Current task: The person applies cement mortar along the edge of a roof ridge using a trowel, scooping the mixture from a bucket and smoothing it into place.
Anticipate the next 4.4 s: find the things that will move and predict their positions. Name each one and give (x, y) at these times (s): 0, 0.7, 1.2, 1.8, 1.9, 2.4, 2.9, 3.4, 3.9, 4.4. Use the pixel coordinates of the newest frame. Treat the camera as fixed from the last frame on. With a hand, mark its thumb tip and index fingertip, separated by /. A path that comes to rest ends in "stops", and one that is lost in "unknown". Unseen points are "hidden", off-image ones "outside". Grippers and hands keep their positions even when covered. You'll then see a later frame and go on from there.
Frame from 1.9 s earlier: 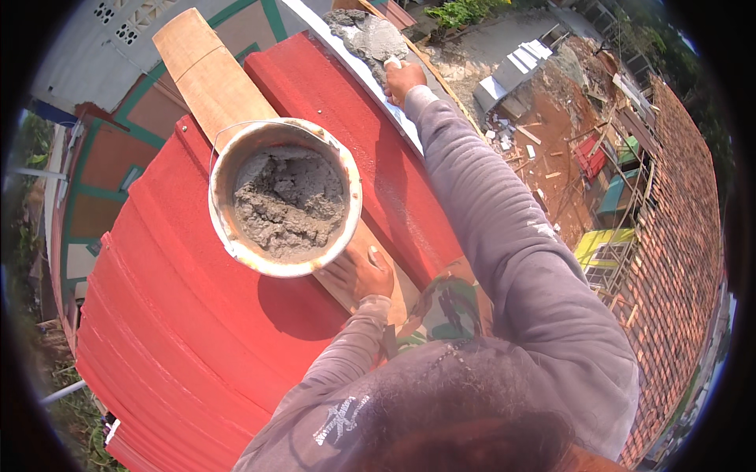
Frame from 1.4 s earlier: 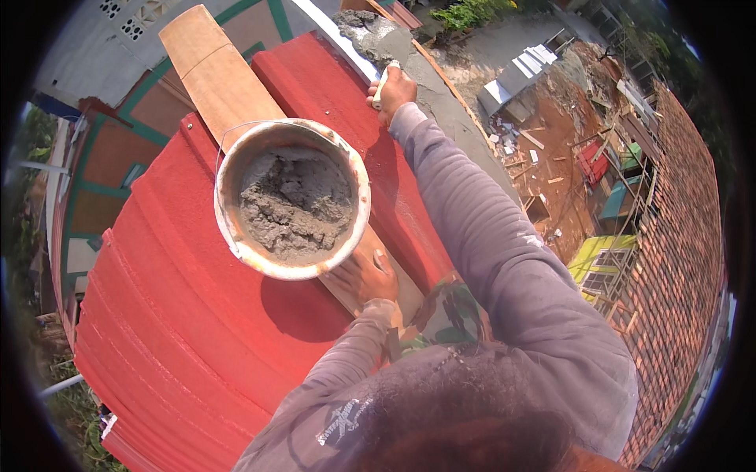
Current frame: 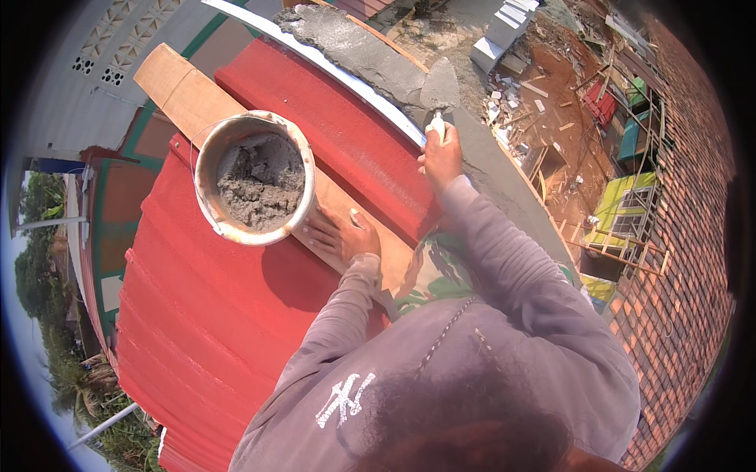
metal trowel with pale handle: (439, 101) (257, 145) (294, 184) (290, 199) (295, 196) (429, 83) (404, 113) (435, 137) (345, 66) (416, 113)
right hand: (426, 130)/(430, 127) (304, 169)/(297, 160) (295, 175)/(315, 177) (314, 195)/(314, 199) (326, 193)/(323, 194) (444, 125)/(444, 94) (408, 138)/(414, 135) (422, 149)/(425, 153) (341, 77)/(343, 85) (400, 128)/(407, 132)

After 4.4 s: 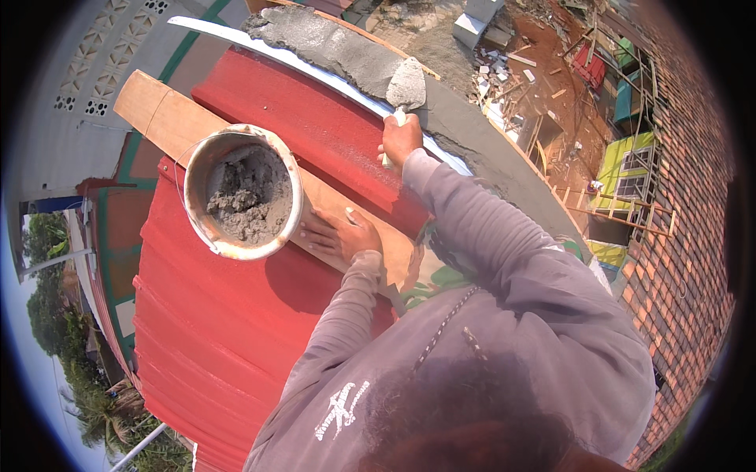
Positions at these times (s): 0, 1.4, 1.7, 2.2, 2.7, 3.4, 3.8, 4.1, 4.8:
metal trowel with pale handle: (404, 99) (391, 97) (427, 119) (388, 105) (298, 59) (267, 41) (291, 45) (354, 79) (428, 112)
right hand: (389, 116)/(397, 120) (406, 128)/(415, 115) (444, 152)/(451, 139) (412, 141)/(416, 126) (316, 84)/(320, 72) (279, 64)/(285, 55) (306, 69)/(309, 64) (371, 110)/(375, 96) (449, 151)/(450, 134)

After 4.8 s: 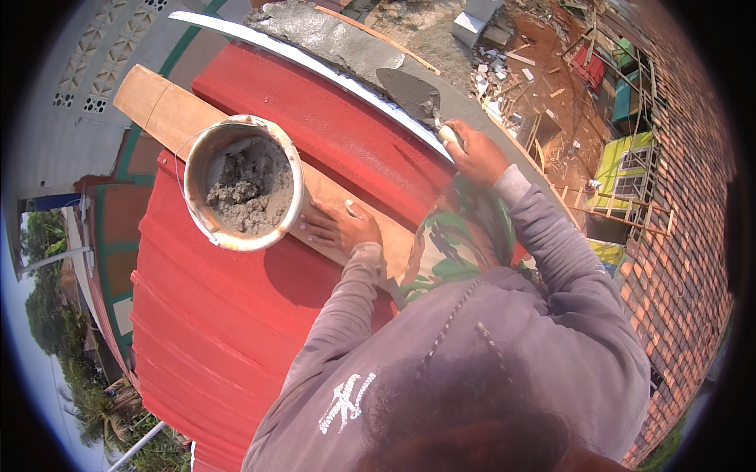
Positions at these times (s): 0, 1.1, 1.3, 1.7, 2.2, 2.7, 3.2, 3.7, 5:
metal trowel with pale handle: (425, 106) (355, 75) (394, 104) (448, 132) (352, 61) (332, 58) (382, 45) (416, 74) (268, 167)
right hand: (446, 144)/(448, 127) (342, 88)/(346, 96) (376, 120)/(384, 125) (434, 142)/(428, 147) (340, 64)/(328, 76) (337, 75)/(348, 74) (397, 53)/(407, 54) (431, 93)/(433, 94) (290, 153)/(303, 144)

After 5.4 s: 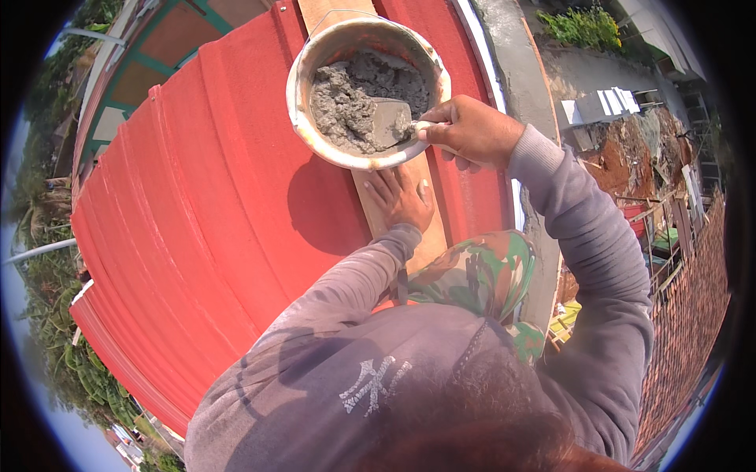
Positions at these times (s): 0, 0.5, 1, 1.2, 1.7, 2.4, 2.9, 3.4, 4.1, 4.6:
metal trowel with pale handle: (402, 125) (429, 114) (528, 2) outside (502, 0) (511, 35) (501, 34) (535, 161) (550, 303) (523, 275)
left hand: (423, 184)/(395, 159) (421, 185)/(394, 160) (421, 189)/(393, 167) (423, 189)/(395, 168) (429, 190)/(401, 175) (427, 188)/(396, 167) (421, 186)/(393, 160) (406, 181)/(380, 155) (399, 173)/(372, 148) unknown
right hand: (425, 135)/(427, 132) (475, 135)/(459, 126) (546, 24)/(537, 15) (512, 10)/outside (507, 8)/(501, 13) (511, 45)/(506, 50) (497, 46)/(496, 53) (528, 185)/(528, 186) (538, 323)/(543, 321) (510, 301)/(518, 291)

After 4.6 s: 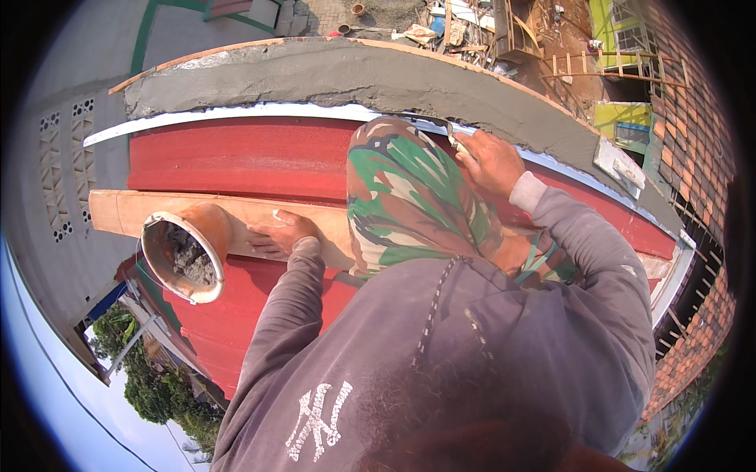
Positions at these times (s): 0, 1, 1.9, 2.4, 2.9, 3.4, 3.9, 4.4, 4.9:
metal trowel with pale handle: (439, 124) (384, 109) (364, 100) (341, 101) (482, 24) (577, 190) (541, 198) (534, 193) (535, 192)
right hand: (463, 158)/(460, 138) (425, 132)/(407, 111) (408, 118)/(392, 97) (384, 120)/(370, 99) (529, 68)/(523, 50) (593, 222)/(591, 215) (556, 225)/(551, 213) (548, 215)/(547, 207) (551, 214)/(550, 206)

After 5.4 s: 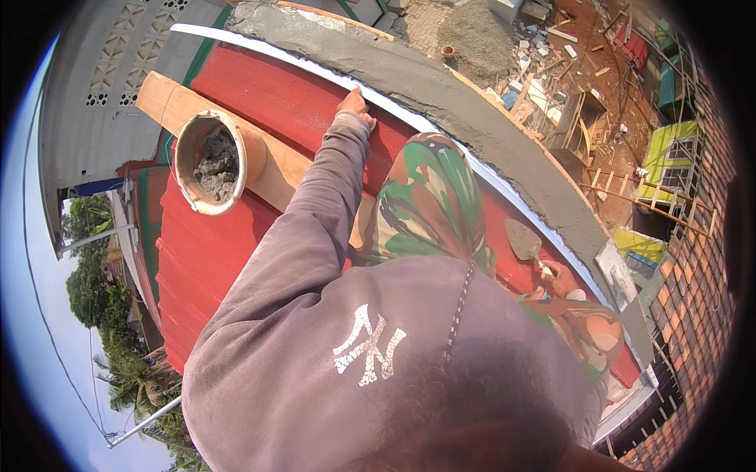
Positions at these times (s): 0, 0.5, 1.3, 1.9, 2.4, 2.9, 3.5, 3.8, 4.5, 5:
right hand: (542, 277)/(541, 265) (541, 274)/(539, 268) (547, 277)/(549, 269) (547, 278)/(551, 271) (549, 277)/(552, 272) (559, 261)/(557, 262) (554, 270)/(553, 270) (554, 277)/(553, 278) (555, 281)/(554, 282) (555, 287)/(553, 287)

